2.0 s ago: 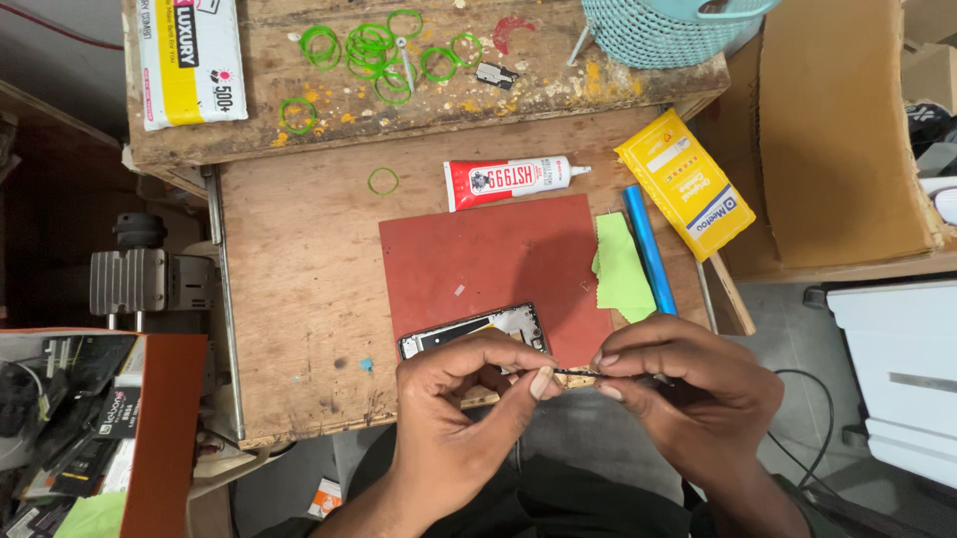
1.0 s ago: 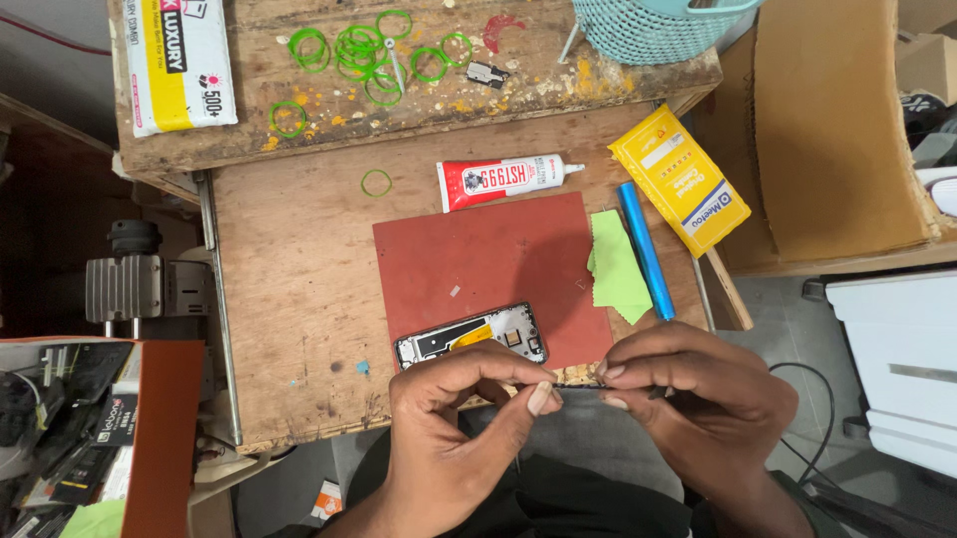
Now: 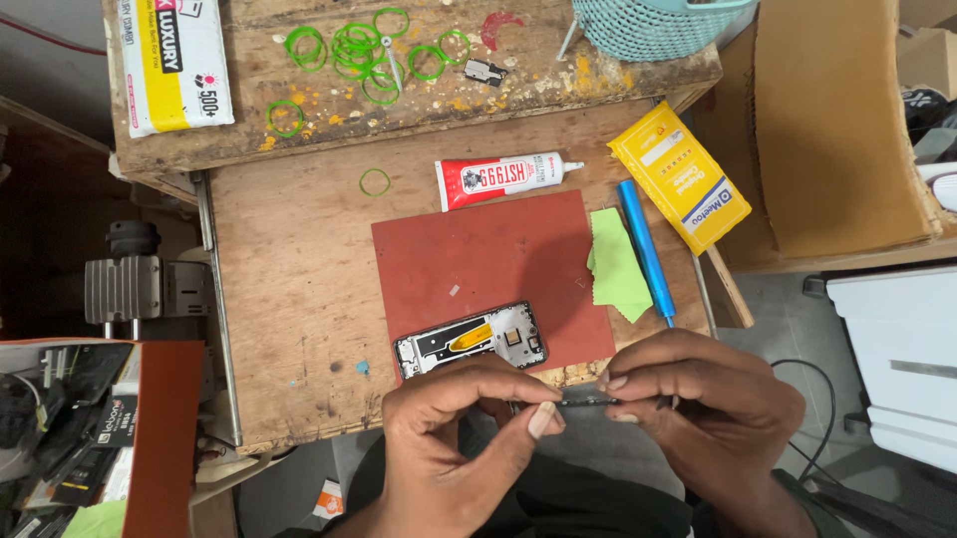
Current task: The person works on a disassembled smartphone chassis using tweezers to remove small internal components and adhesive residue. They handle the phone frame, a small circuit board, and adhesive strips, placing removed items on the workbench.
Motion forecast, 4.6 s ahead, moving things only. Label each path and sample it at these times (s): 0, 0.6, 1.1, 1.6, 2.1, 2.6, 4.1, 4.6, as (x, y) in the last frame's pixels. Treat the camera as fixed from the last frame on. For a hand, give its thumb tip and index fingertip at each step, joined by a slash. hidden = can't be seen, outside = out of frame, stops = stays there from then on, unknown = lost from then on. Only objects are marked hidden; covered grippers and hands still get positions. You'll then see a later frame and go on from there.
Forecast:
thin black circuit strip: (583, 400) (584, 403) (582, 402) (584, 414) (585, 424) (582, 428) (578, 403) (576, 400)
metal tweezers: (670, 403) (674, 409) (668, 430) (658, 507) (648, 512) (639, 515) (665, 387) (673, 391)
left hand: (541, 411)/(548, 397) (548, 424)/(551, 404) (548, 420)/(546, 399) (549, 428)/(548, 404) (552, 436)/(549, 421) (552, 440)/(549, 428) (556, 407)/(547, 396) (539, 398)/(541, 401)
right hand: (614, 395)/(620, 382) (606, 399)/(621, 386) (608, 396)/(625, 381) (622, 424)/(625, 406) (623, 450)/(621, 421) (618, 451)/(617, 427) (602, 414)/(601, 401) (604, 406)/(608, 388)

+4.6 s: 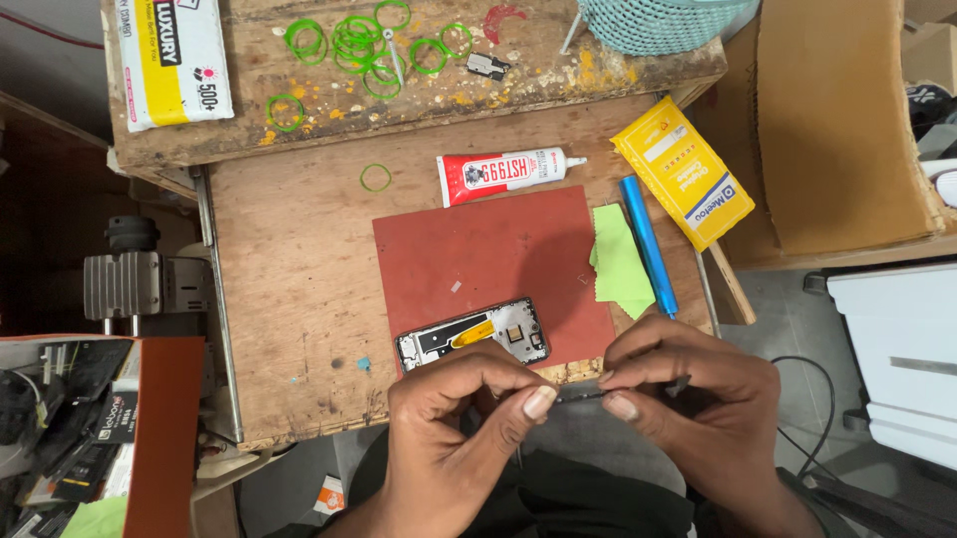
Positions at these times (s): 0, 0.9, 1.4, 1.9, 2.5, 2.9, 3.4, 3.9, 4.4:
thin black circuit strip: (579, 396) (576, 391) (579, 388) (581, 388) (590, 387) (603, 408) (606, 408) (605, 410) (608, 427)
metal tweezers: (676, 387) (666, 382) (665, 367) (647, 364) (664, 358) (673, 365) (682, 368) (679, 368) (676, 378)
left hand: (542, 395)/(544, 397) (543, 398)/(528, 414) (549, 398)/(528, 414) (548, 397)/(531, 414) (560, 402)/(543, 415) (576, 433)/(573, 433) (573, 435)/(581, 427) (573, 433)/(582, 427) (581, 447)/(592, 447)
right hand: (607, 402)/(611, 384) (612, 404)/(595, 389) (601, 399)/(600, 320) (619, 378)/(602, 314) (618, 378)/(613, 372) (628, 386)/(622, 384) (631, 389)/(628, 385) (631, 388)/(627, 381) (622, 396)/(624, 391)

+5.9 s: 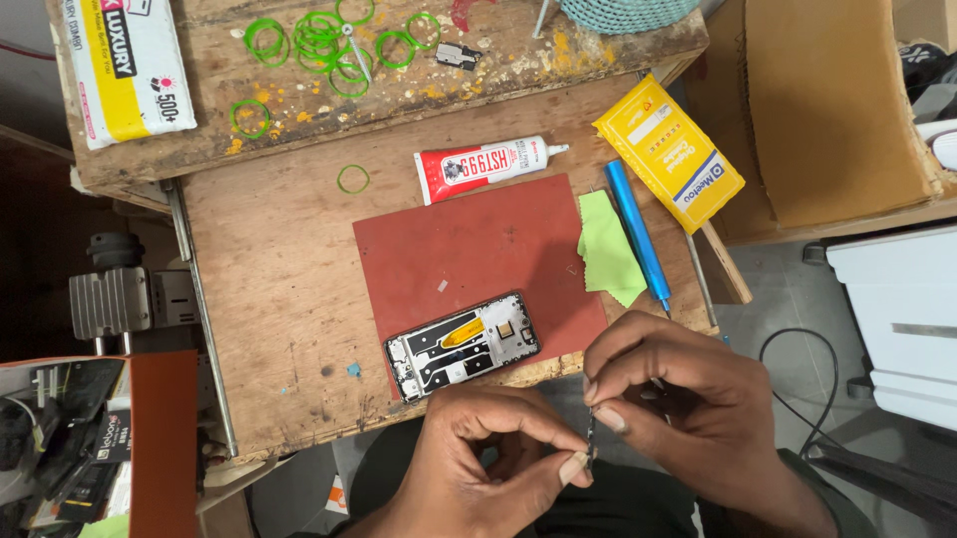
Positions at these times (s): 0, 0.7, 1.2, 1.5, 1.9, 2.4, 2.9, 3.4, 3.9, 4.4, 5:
disassembled smartphone chassis: (462, 345) (462, 345) (462, 345) (462, 345) (462, 345) (458, 354) (458, 354) (461, 354) (458, 357) (453, 362) (388, 404)
thin black circuit strip: (591, 433) (593, 432) (587, 424) (519, 440) hidden hidden hidden hidden hidden (506, 255) hidden
metal tweezers: (658, 392) (659, 391) (660, 397) (578, 436) (560, 387) (546, 308) (548, 306) (556, 305) (522, 329) (550, 254) (521, 208)
left hand: (568, 465)/(576, 461) (571, 475)/(579, 457) (580, 458)/(566, 440) (491, 456)/(484, 448) (459, 423)/(445, 402) (444, 408)/(425, 345) (444, 407)/(431, 359) (445, 405)/(425, 368) (445, 409)/(419, 373) (455, 437)/(426, 327) (374, 425)/(416, 372)
right hand: (599, 408)/(601, 398) (601, 405)/(603, 395) (601, 407)/(606, 397) (544, 445)/(542, 425) (535, 393)/(535, 385) (521, 321)/(526, 313) (519, 320)/(526, 313) (524, 315)/(526, 308) (520, 339)/(511, 321) (524, 262)/(524, 251) (493, 230)/(493, 226)

